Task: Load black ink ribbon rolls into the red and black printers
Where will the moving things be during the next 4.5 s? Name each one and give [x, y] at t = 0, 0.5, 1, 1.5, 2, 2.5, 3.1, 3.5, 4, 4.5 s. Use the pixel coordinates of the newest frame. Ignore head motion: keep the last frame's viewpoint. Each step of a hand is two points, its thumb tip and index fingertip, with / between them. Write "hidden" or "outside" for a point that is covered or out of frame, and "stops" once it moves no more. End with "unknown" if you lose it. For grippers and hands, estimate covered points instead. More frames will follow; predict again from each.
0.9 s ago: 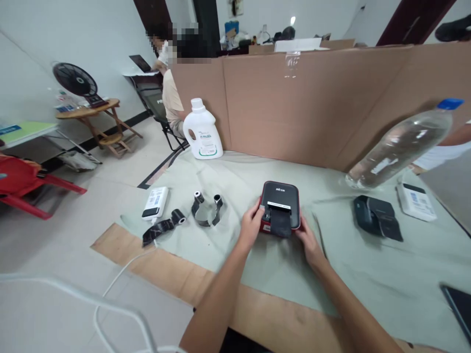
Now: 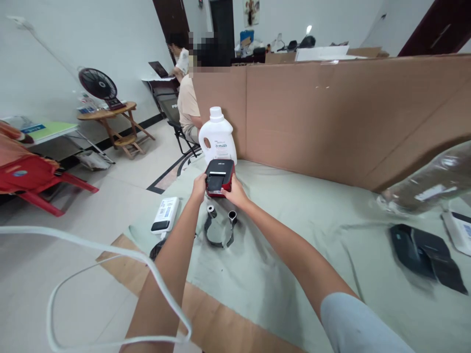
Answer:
small black printer: [419, 252] [411, 248] [338, 227] [301, 226] [300, 225] [300, 225] [301, 221] stops
black ink ribbon roll: hidden hidden hidden hidden hidden hidden hidden [301, 218] [303, 208] [192, 253]
left hand: [206, 175]/[210, 173] [309, 300]/[323, 282] [310, 328]/[326, 298] [301, 274]/[303, 280] [289, 216]/[288, 217] [286, 216]/[286, 219] [282, 216]/[288, 210] stops

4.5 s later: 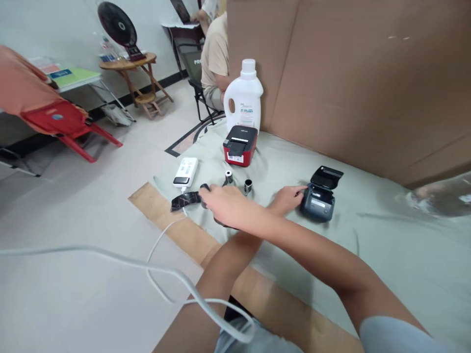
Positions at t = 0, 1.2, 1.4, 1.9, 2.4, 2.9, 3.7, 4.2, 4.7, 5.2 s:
small black printer: [319, 198] [317, 205] [320, 200] [318, 201] [321, 202] [322, 205] [312, 200] [453, 255] [448, 252] [448, 252]
black ink ribbon roll: [199, 196] [300, 171] [357, 189] [315, 195] [316, 202] [313, 209] hidden hidden hidden hidden
left hand: [301, 194]/[308, 187] [305, 193]/[308, 190] [302, 194]/[309, 191] [300, 194]/[307, 190] [303, 204]/[316, 195] [314, 226]/[320, 223] [320, 249]/[319, 246] [319, 246]/[314, 247] [239, 142]/[238, 134] [239, 141]/[240, 140]
right hand: [215, 204]/[207, 199] [304, 179]/[292, 162] [361, 194]/[345, 179] [324, 194]/[318, 189] [334, 182]/[335, 175] [332, 201]/[326, 198] [298, 202]/[313, 185] [431, 243]/[466, 232] [282, 172]/[288, 155] [244, 160]/[260, 141]

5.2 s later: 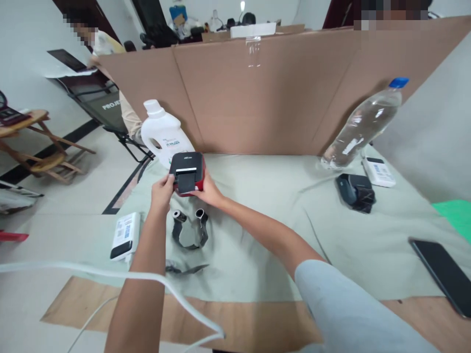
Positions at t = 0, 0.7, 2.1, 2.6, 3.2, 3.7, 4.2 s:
red and black printer: [188, 173] [265, 196] [270, 194] [271, 198] [275, 187] [273, 200] [269, 192]
black ink ribbon roll: hidden hidden [264, 186] [214, 168] [198, 190] stops
black ink ribbon roll: [179, 217] [179, 217] [179, 217] [179, 217] [179, 217] [232, 183] [269, 194]
left hand: [173, 175]/[176, 173] [253, 199]/[253, 193] [250, 201]/[254, 195] [251, 199]/[254, 197] [253, 198]/[256, 195] [251, 199]/[254, 196] [266, 216]/[264, 199]
right hand: [185, 193]/[195, 167] [269, 219]/[279, 190] [267, 192]/[266, 191] [204, 173]/[204, 167] [169, 214]/[174, 205] [237, 183]/[241, 180] [273, 188]/[269, 184]

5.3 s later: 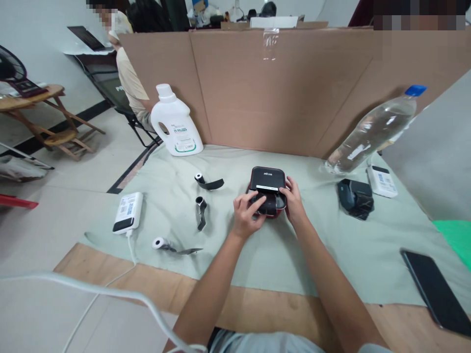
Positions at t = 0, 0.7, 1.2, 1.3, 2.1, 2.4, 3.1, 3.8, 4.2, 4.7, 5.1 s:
red and black printer: [267, 190] [267, 190] [266, 192] [267, 190] [265, 192] [265, 191] [265, 191] [266, 191] [234, 170] [185, 167] [184, 167]
black ink ribbon roll: [200, 179] [200, 179] [200, 179] [200, 179] [200, 179] [157, 176] [176, 215] [181, 216] stops
left hand: [261, 210]/[265, 198] [262, 210]/[250, 183] [260, 206]/[252, 182] [252, 204]/[249, 181] [199, 176]/[201, 171] [159, 174]/[160, 167] [181, 212]/[179, 207] [246, 192]/[247, 190] [216, 169]/[221, 175] unknown
right hand: [279, 188]/[284, 176] [279, 188]/[280, 177] [282, 190]/[281, 180] [284, 191]/[281, 181] [285, 191]/[281, 181] [285, 191]/[281, 181] [285, 190]/[281, 182] [277, 211]/[279, 189] [235, 191]/[243, 166] [186, 180]/[191, 160] [248, 178]/[252, 162]

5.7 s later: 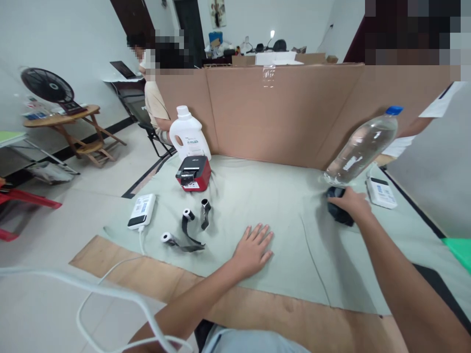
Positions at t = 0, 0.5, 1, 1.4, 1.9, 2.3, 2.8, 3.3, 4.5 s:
small black printer: [340, 205] [262, 201] stops
left hand: [273, 252]/[274, 233] [273, 257]/[275, 237] [252, 192]/[255, 192] [248, 202]/[255, 195] [247, 203]/[254, 195] [246, 202]/[255, 196] [248, 204]/[251, 190] [246, 204]/[253, 198] [254, 200]/[254, 189]
right hand: [322, 195]/[337, 191] [251, 197]/[265, 188] [278, 196]/[275, 191] [276, 198]/[273, 193] [276, 198]/[272, 194] [276, 198]/[273, 193] [276, 199]/[272, 194] [275, 199]/[272, 194] [274, 198]/[270, 189]

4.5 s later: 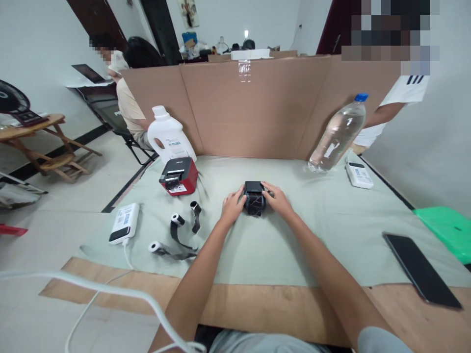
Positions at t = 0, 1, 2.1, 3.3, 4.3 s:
black ink ribbon roll: hidden [253, 190] [207, 200] stops
black ink ribbon roll: [177, 221] [177, 221] [177, 221] [221, 180] [253, 190]
right hand: [264, 191]/[259, 183] [257, 190]/[256, 185] [204, 192]/[207, 191] [225, 180]/[224, 175] [259, 186]/[256, 186]

